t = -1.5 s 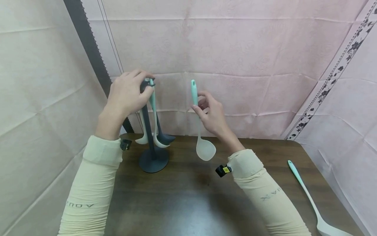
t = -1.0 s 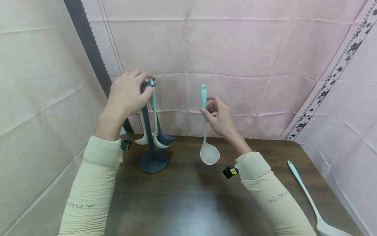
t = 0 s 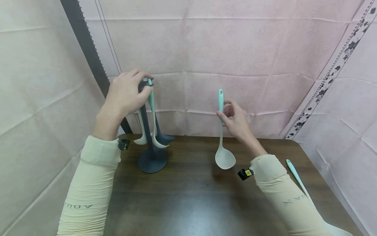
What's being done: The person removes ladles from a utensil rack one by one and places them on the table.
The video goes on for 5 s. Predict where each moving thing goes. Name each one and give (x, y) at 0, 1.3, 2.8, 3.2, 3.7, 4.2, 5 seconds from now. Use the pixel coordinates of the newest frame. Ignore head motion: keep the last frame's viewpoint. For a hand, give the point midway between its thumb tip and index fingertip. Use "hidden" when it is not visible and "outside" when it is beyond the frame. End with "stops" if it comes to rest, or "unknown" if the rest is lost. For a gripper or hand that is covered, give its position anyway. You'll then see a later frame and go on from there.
white ladle with mint handle: (221, 133) (242, 140) (262, 156) (268, 162) (275, 170) (281, 180) (288, 191)
right hand: (217, 108) (238, 115) (258, 128) (263, 134) (269, 141) (273, 149) (276, 162)

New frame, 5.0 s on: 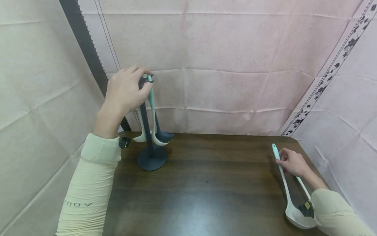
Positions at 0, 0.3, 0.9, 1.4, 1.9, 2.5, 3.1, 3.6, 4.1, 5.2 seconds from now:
white ladle with mint handle: (286, 188) (286, 191) (286, 195) stops
right hand: (275, 159) (276, 163) (273, 168) (273, 170) (273, 170) (273, 170) (273, 170) (273, 169) (272, 166) (263, 154)

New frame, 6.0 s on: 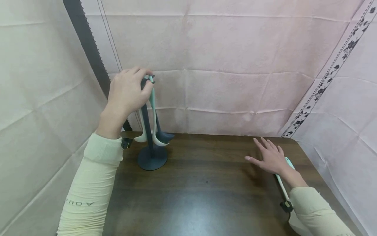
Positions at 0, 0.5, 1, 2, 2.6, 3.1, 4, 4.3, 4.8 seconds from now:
left hand: (150, 78) (148, 78) (148, 75) (143, 70) (148, 73) (146, 76) stops
right hand: (250, 148) (239, 150) (230, 153) (212, 149) (192, 137) (181, 124) (156, 105) (151, 97) (146, 93)

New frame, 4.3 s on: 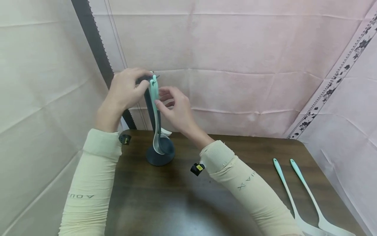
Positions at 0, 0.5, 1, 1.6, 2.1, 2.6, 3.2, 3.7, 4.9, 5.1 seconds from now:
white ladle with mint handle: (156, 119) (155, 119) (155, 119) (158, 121) (157, 122) (154, 123) (158, 124) (158, 135) (170, 140) (173, 140)
right hand: (155, 96) (151, 92) (152, 91) (154, 91) (154, 91) (156, 91) (157, 95) (155, 103) (162, 109) (165, 110)

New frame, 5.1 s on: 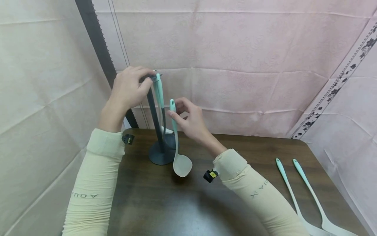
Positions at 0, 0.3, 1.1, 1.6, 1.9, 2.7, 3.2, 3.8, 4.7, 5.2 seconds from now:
white ladle with mint handle: (177, 140) (180, 141) (195, 145) (205, 146) (210, 147) (222, 154) (232, 159) (242, 165) (255, 176) (263, 183)
right hand: (168, 109) (171, 109) (187, 111) (197, 112) (203, 112) (217, 117) (227, 122) (237, 127) (251, 138) (255, 145)

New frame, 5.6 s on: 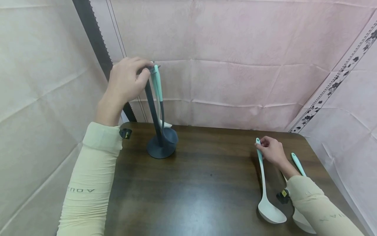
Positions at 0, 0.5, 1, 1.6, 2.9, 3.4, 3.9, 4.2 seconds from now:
white ladle with mint handle: (263, 182) (266, 186) (267, 189) (267, 190) (271, 193) stops
right hand: (256, 144) (255, 150) (255, 155) (255, 156) (244, 138) (221, 120) (197, 109) (186, 106)

